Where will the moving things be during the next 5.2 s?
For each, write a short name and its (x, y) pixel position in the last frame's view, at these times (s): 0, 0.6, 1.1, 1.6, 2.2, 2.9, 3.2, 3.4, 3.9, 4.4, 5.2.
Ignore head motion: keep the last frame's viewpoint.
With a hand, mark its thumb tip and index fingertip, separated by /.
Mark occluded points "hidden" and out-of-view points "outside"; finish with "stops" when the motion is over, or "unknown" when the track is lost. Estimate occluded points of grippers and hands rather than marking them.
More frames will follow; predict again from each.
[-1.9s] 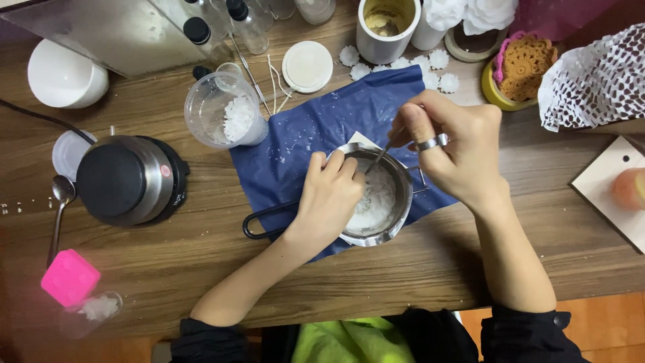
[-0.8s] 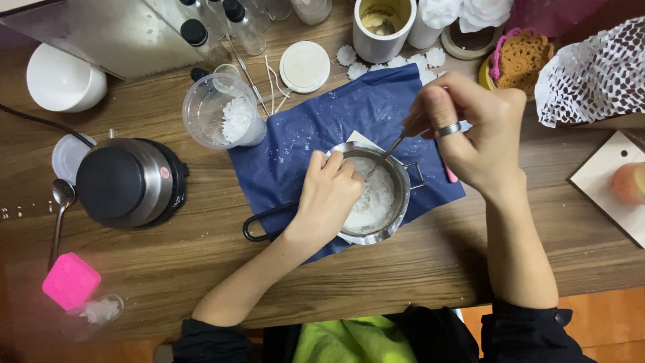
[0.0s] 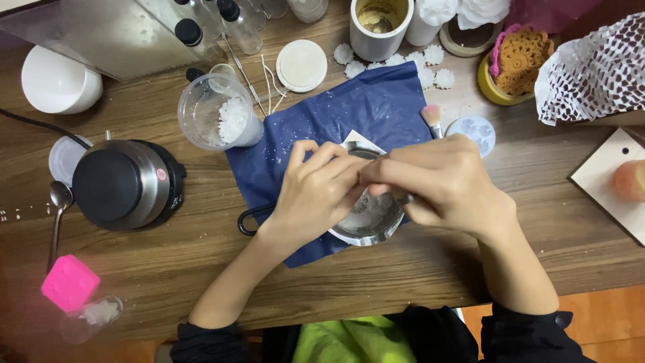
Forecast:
steel melting pot with black handle: (360, 195) (360, 194) (360, 194) (361, 194) (360, 196) (358, 198) (354, 200) (353, 203) (356, 200) (358, 198) (341, 209)
long thin metal stirring spoon: (371, 186) (369, 184) (369, 184) (358, 170) (363, 162) (351, 153) (353, 169) (360, 175) (367, 189) (359, 200) (362, 192)
left hand: (366, 178)/(366, 171) (355, 180)/(353, 185) (354, 181)/(359, 182) (354, 175)/(343, 187) (363, 164)/(358, 174) (369, 165)/(361, 161) (379, 169)/(368, 165) (379, 173)/(368, 175) (370, 190)/(360, 122) (352, 185)/(339, 140) (367, 180)/(359, 185)
right hand: (373, 175)/(374, 181) (369, 178)/(375, 181) (370, 177)/(371, 181) (386, 181)/(371, 182) (363, 147)/(353, 161) (374, 128)/(366, 135) (369, 157)/(369, 154) (373, 177)/(372, 170) (393, 193)/(392, 188) (383, 202)/(391, 211) (354, 192)/(374, 192)

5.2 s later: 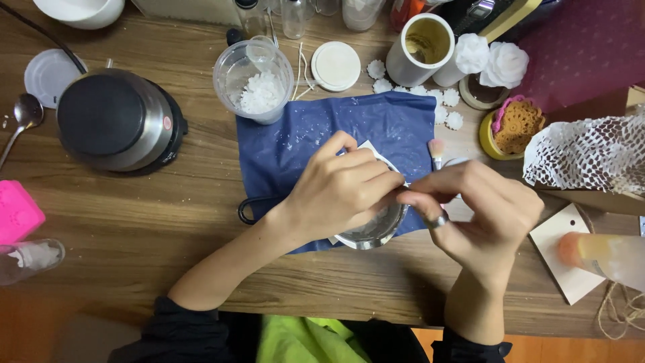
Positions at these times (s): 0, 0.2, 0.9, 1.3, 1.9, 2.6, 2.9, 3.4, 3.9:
left hand: (395, 181)/(388, 183) (389, 177)/(375, 185) (392, 168)/(381, 192) (377, 180)/(372, 194) (382, 171)/(377, 191) (398, 174)/(380, 194) (385, 168)/(372, 191) (391, 172)/(371, 197) (390, 176)/(373, 206)
right hand: (400, 185)/(415, 190) (391, 180)/(397, 180) (410, 191)/(406, 184) (402, 189)/(397, 180) (412, 188)/(399, 179) (418, 195)/(404, 178) (411, 178)/(396, 173) (405, 186)/(393, 181) (420, 193)/(398, 187)

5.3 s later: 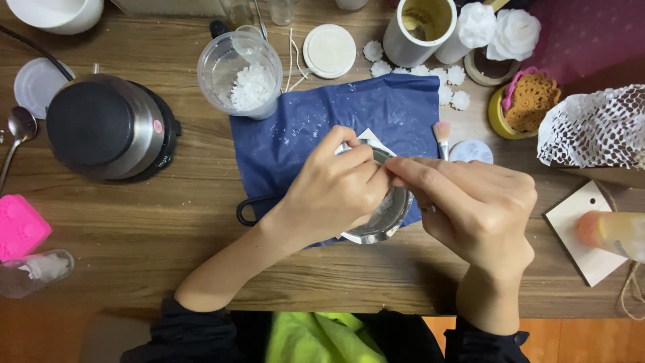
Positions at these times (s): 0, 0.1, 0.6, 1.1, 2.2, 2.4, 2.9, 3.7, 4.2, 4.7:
steel melting pot with black handle: (365, 194) (365, 194) (366, 194) (368, 194) (366, 194) (365, 193) (368, 192) (375, 179) stops
long thin metal stirring spoon: hidden hidden (399, 157) (402, 167) (399, 170) (395, 169) (399, 163) (401, 169) (399, 160) (408, 148)
left hand: (384, 163)/(368, 187) (373, 161)/(366, 187) (397, 152)/(387, 160) (390, 160)/(377, 180) (388, 156)/(381, 176) (375, 165)/(375, 181) (385, 163)/(378, 173) (398, 159)/(386, 172) (386, 155)/(380, 173) (384, 155)/(393, 156)
right hand: (412, 159)/(393, 165) (423, 155)/(394, 164) (438, 157)/(404, 148) (437, 153)/(402, 159) (414, 160)/(404, 168) (418, 161)/(404, 169) (426, 172)/(405, 164) (416, 162)/(408, 163) (427, 159)/(407, 160) (431, 154)/(414, 145)

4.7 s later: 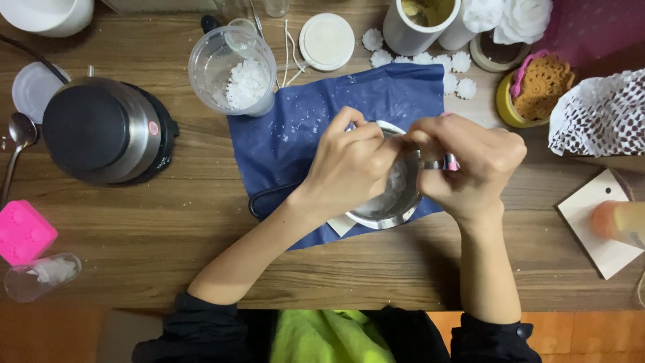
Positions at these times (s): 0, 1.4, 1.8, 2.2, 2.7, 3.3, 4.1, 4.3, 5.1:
long thin metal stirring spoon: (408, 143) (527, 141) (517, 156) (423, 147) (421, 162) (418, 154) (419, 137) (417, 131) (428, 121)
left hand: (384, 150)/(393, 152) (401, 161)/(389, 171) (386, 170)/(368, 167) (393, 143)/(404, 117) (418, 161)/(435, 142) (407, 144)/(434, 137) (398, 129)/(432, 126) (402, 124)/(428, 124) (417, 122)/(434, 114)
right hand: (432, 150)/(414, 140) (626, 118)/(550, 110) outside/(588, 148) (413, 144)/(413, 153) (426, 178)/(437, 180) (422, 175)/(433, 177) (423, 164)/(440, 166) (422, 164)/(439, 163) (429, 156)/(437, 156)

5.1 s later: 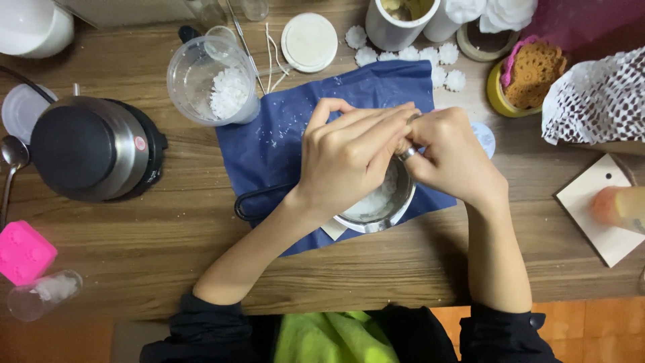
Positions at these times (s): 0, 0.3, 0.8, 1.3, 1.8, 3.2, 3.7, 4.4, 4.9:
steel melting pot with black handle: (367, 182) (366, 184) (362, 178) (367, 179) (364, 179) (356, 176) (360, 175) (376, 174) (377, 174)
long thin metal stirring spoon: (411, 121) (408, 119) (418, 141) (436, 156) (390, 169) hidden hidden hidden hidden
left hand: (398, 124)/(414, 115) (369, 135)/(365, 141) (358, 178)/(355, 163) (349, 174)/(349, 179) (366, 183)/(370, 162) (419, 189)/(384, 193) (428, 202)/(390, 194) (439, 197)/(441, 185) (446, 201)/(442, 199)
right hand: (417, 156)/(425, 155) (395, 114)/(390, 136) (422, 106)/(415, 133) (439, 130)/(430, 158) (379, 171)/(381, 166) (415, 201)/(427, 207) (397, 204)/(416, 209) (434, 205)/(453, 211) (428, 208)/(453, 217)

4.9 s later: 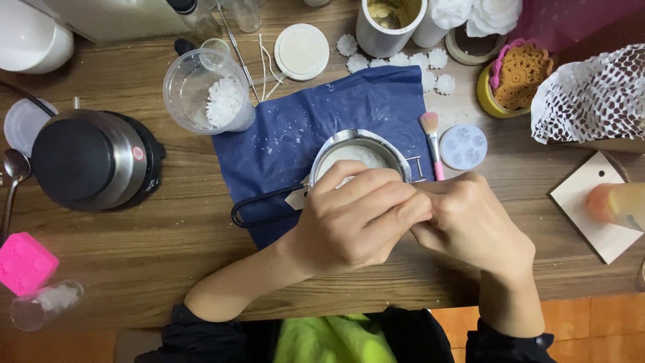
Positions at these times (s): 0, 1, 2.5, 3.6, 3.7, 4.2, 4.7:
long thin metal stirring spoon: hidden (370, 198) (375, 205) (396, 196) (390, 198) (387, 191) (378, 207)
left hand: (423, 204)/(421, 202) (353, 240)/(342, 125) (354, 193)/(354, 205) (355, 187)/(351, 199) (354, 186)/(349, 200) (347, 190)/(348, 196) (346, 184)/(352, 194)
right hand: (417, 210)/(440, 219) (438, 190)/(415, 225) (452, 218)/(428, 229) (486, 186)/(446, 216) (476, 193)/(442, 220) (467, 179)/(438, 209) (472, 217)/(437, 241)

